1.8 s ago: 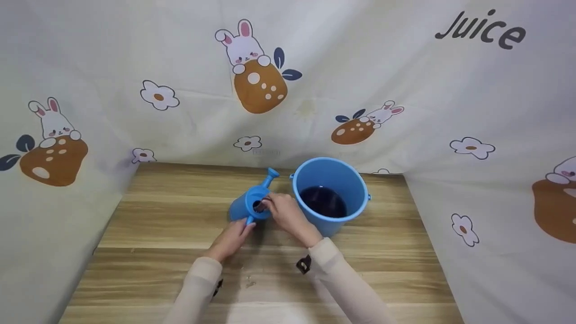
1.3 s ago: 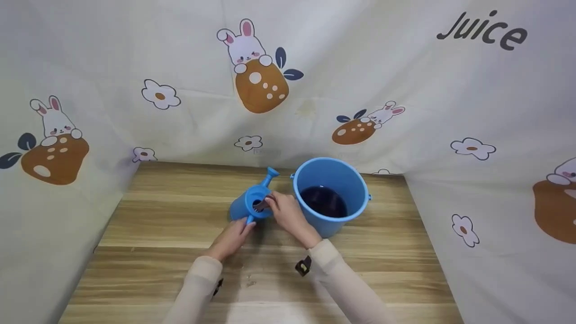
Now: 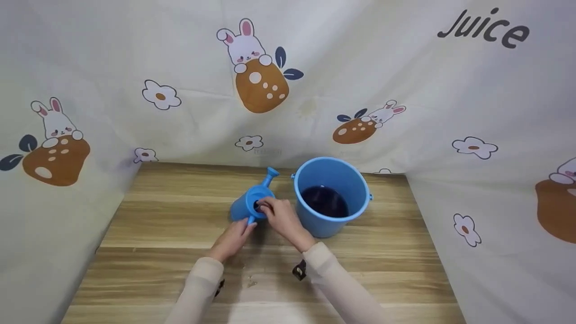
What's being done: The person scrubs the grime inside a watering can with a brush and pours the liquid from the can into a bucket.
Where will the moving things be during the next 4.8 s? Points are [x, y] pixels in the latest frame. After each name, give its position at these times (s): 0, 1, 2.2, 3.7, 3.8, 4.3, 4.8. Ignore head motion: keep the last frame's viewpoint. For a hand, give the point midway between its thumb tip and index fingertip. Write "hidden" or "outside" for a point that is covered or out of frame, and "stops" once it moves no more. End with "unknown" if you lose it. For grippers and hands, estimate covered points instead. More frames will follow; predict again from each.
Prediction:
right hand: [256, 209] [266, 200] [256, 206] [264, 202] [263, 203] stops

